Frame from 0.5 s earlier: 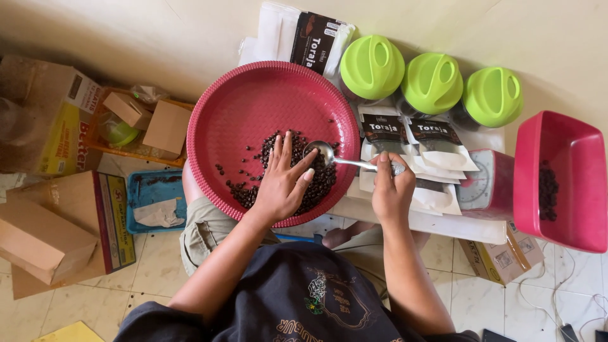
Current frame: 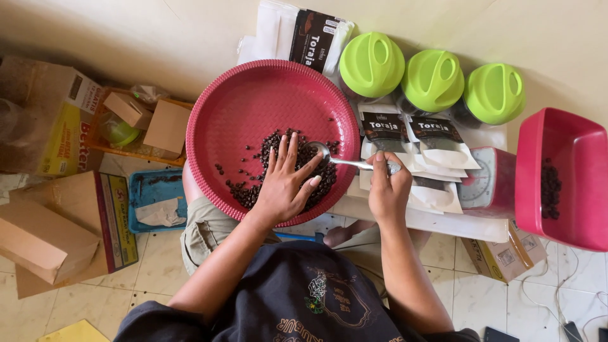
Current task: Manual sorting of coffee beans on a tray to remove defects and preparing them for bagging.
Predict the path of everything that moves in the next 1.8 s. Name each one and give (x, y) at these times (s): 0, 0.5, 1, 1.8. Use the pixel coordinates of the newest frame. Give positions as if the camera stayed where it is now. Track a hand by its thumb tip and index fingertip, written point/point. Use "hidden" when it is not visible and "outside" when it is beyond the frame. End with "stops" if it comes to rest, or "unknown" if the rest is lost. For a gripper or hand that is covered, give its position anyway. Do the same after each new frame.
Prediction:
left hand: (318, 178)/(323, 154) (320, 179)/(322, 153) (319, 178)/(319, 148) (319, 173)/(315, 139)

